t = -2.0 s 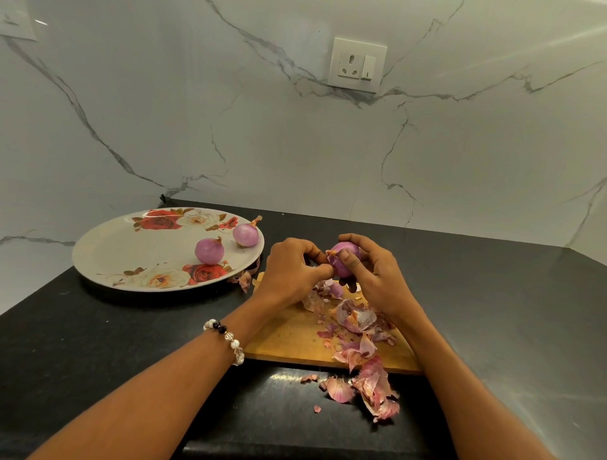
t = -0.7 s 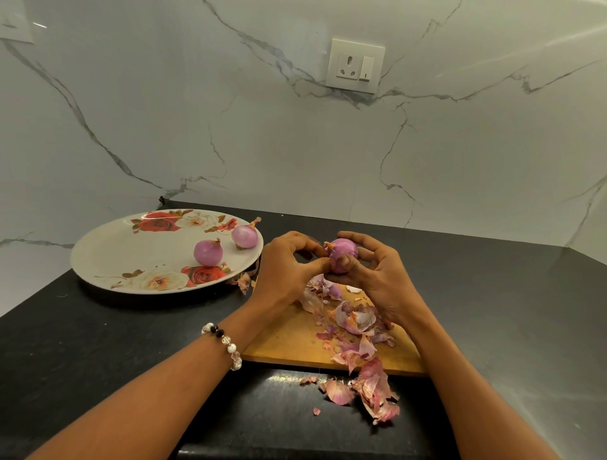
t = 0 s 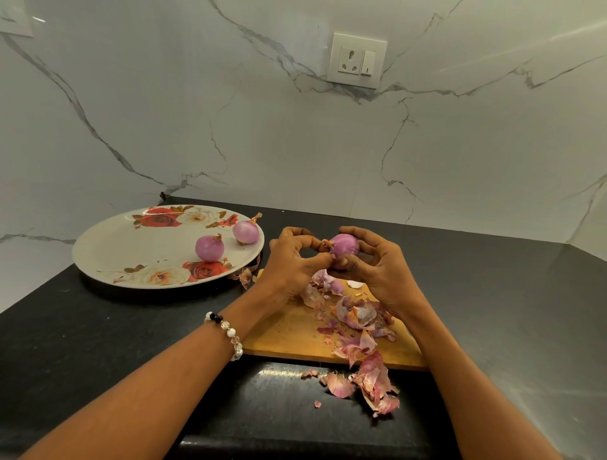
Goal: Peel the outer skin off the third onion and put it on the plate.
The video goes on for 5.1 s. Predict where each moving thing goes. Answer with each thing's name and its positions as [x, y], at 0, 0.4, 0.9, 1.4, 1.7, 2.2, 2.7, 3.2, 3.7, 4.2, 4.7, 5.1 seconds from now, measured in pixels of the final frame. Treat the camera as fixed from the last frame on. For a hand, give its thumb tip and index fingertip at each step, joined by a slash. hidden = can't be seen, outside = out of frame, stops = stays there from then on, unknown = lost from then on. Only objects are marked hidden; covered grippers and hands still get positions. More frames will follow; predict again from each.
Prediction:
left hand: [336, 254]/[327, 248] [335, 249]/[332, 254] [327, 257]/[324, 257] [315, 252]/[319, 242] [329, 244]/[326, 238] [322, 250]/[326, 249] [308, 243]/[317, 236] [329, 239]/[329, 242] [323, 249]/[321, 239] [308, 247]/[321, 234] [335, 243]/[329, 233] [311, 247]/[324, 229]
right hand: [339, 260]/[339, 232] [335, 264]/[340, 231] [330, 270]/[341, 232] [362, 239]/[354, 230] [353, 243]/[344, 228] [341, 254]/[334, 228] [352, 237]/[339, 219] [354, 241]/[341, 224] [345, 244]/[335, 224] [357, 230]/[344, 221] [355, 232]/[342, 223] [361, 237]/[346, 222]

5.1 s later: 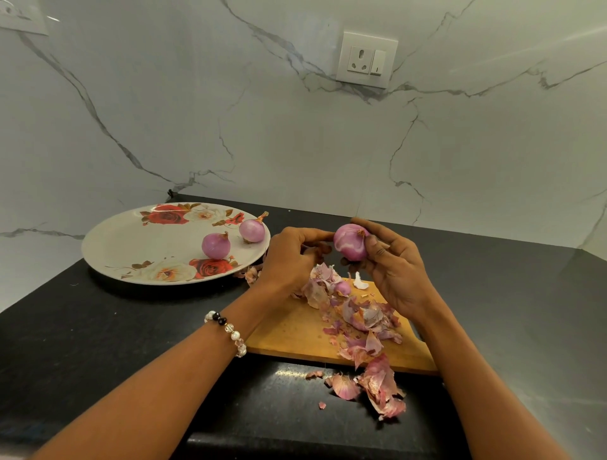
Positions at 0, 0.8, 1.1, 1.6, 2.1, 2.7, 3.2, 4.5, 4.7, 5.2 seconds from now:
small red onion: [352, 242] [342, 256] [340, 256] [346, 246] [341, 251] [339, 252] [347, 245] [346, 251] [343, 252] [348, 246]
left hand: [318, 246]/[331, 229] [328, 246]/[330, 238] [329, 246]/[328, 231] [337, 252]/[334, 242] [333, 255]/[329, 245] [324, 259]/[320, 243] [334, 248]/[332, 238] [330, 249]/[331, 247] [329, 247]/[328, 245] [323, 235]/[325, 244]
right hand: [368, 238]/[353, 222] [352, 252]/[341, 233] [349, 253]/[338, 233] [352, 248]/[349, 225] [345, 257]/[346, 229] [345, 258]/[343, 230] [361, 243]/[352, 226] [363, 245]/[344, 234] [359, 247]/[341, 234] [366, 241]/[347, 232]

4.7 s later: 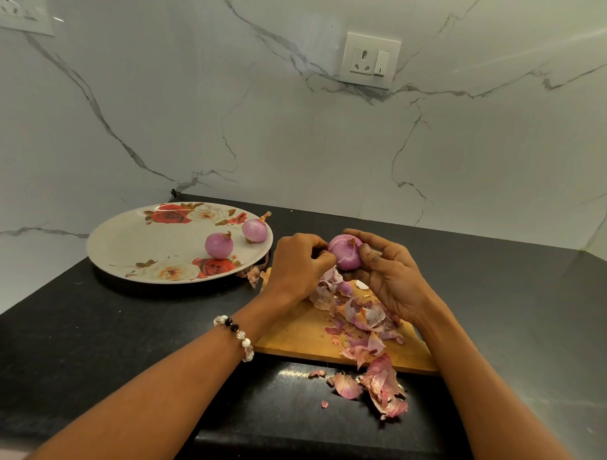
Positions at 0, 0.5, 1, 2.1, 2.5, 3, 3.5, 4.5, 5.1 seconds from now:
left hand: [332, 247]/[331, 245] [325, 235]/[328, 244] [334, 244]/[332, 230] [319, 239]/[326, 231] [332, 247]/[332, 232] [325, 242]/[329, 229] [323, 243]/[333, 232] [342, 246]/[340, 229] [337, 254]/[337, 236]
right hand: [361, 247]/[344, 234] [369, 241]/[349, 233] [359, 249]/[345, 236] [362, 245]/[345, 231] [364, 244]/[347, 230] [362, 245]/[347, 230] [367, 241]/[347, 230] [364, 245]/[347, 229] [351, 255]/[337, 236]

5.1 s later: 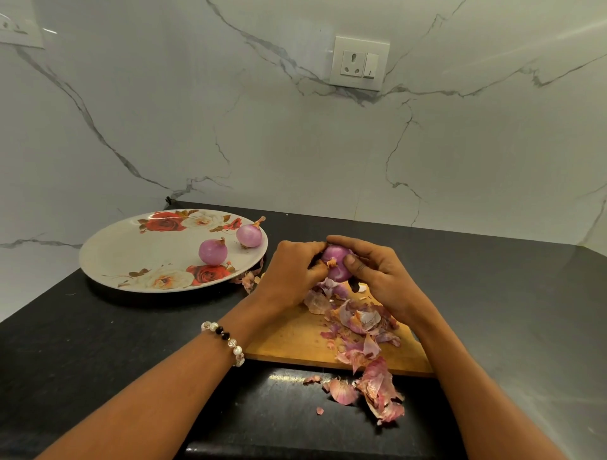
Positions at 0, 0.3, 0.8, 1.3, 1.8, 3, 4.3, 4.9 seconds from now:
small red onion: [338, 263] [336, 261] [343, 254] [339, 259] [345, 252] [340, 258] [348, 256] [340, 268]
left hand: [331, 257]/[331, 239] [327, 252]/[328, 236] [333, 246]/[330, 235] [320, 251]/[322, 240] [308, 249]/[323, 241] [324, 250]/[326, 232] [333, 239]/[330, 226] [335, 259]/[335, 250]
right hand: [345, 258]/[330, 239] [345, 257]/[332, 237] [357, 247]/[340, 232] [354, 252]/[336, 239] [363, 244]/[344, 232] [358, 246]/[338, 236] [363, 244]/[344, 237] [349, 255]/[333, 246]

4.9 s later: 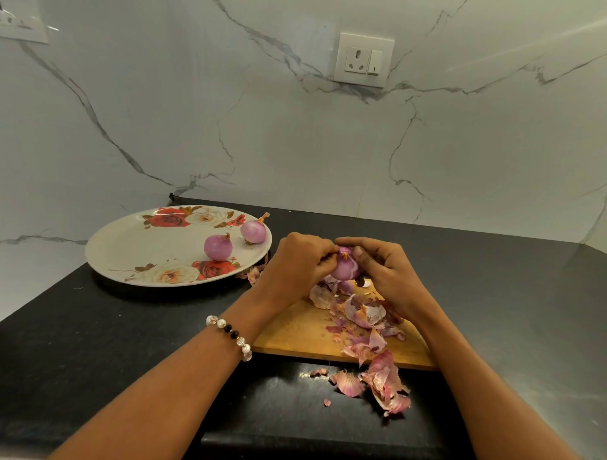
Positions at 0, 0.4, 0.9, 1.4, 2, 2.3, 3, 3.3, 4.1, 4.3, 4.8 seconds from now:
small red onion: [345, 263] [343, 260] [341, 253] [342, 251] [342, 258] [339, 255] [337, 265] [337, 264] [342, 255] [345, 256] [348, 246]
left hand: [340, 255]/[340, 246] [334, 265]/[331, 246] [329, 237]/[326, 235] [334, 248]/[335, 223] [329, 265]/[332, 242] [315, 228]/[317, 227] [325, 247]/[329, 234] [328, 249]/[333, 239] [326, 247]/[331, 236] [325, 244]/[331, 235] [321, 237]/[329, 232]
right hand: [354, 251]/[338, 241] [347, 254]/[338, 234] [345, 255]/[340, 231] [350, 254]/[343, 230] [349, 256]/[341, 232] [350, 257]/[339, 233] [346, 262]/[334, 242] [346, 262]/[334, 239] [356, 249]/[341, 232] [359, 248]/[341, 232] [368, 238]/[346, 223]

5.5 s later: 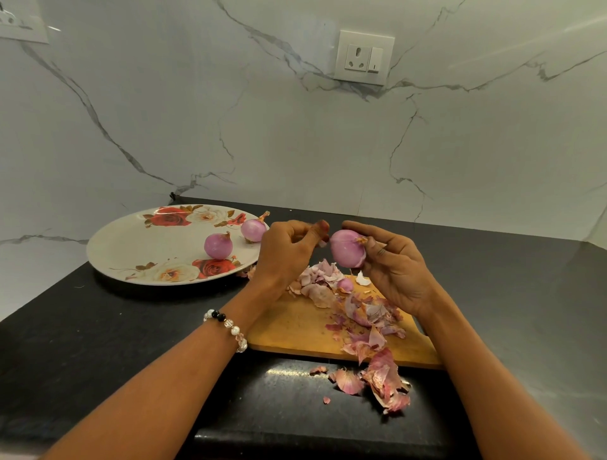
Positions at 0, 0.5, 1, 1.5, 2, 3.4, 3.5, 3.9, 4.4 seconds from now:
left hand: [322, 221]/[327, 230] [330, 244]/[337, 229] [327, 249]/[329, 242] [319, 237]/[321, 232] [312, 232]/[318, 233] [319, 230]/[322, 233] [320, 231]/[323, 237] [319, 236]/[325, 250] [329, 240]/[320, 254]
right hand: [367, 239]/[348, 223] [359, 244]/[342, 238] [337, 270]/[334, 236] [332, 268]/[333, 233] [334, 270]/[336, 232] [348, 255]/[339, 231] [349, 256]/[339, 232] [353, 252]/[341, 234] [368, 251]/[354, 229]

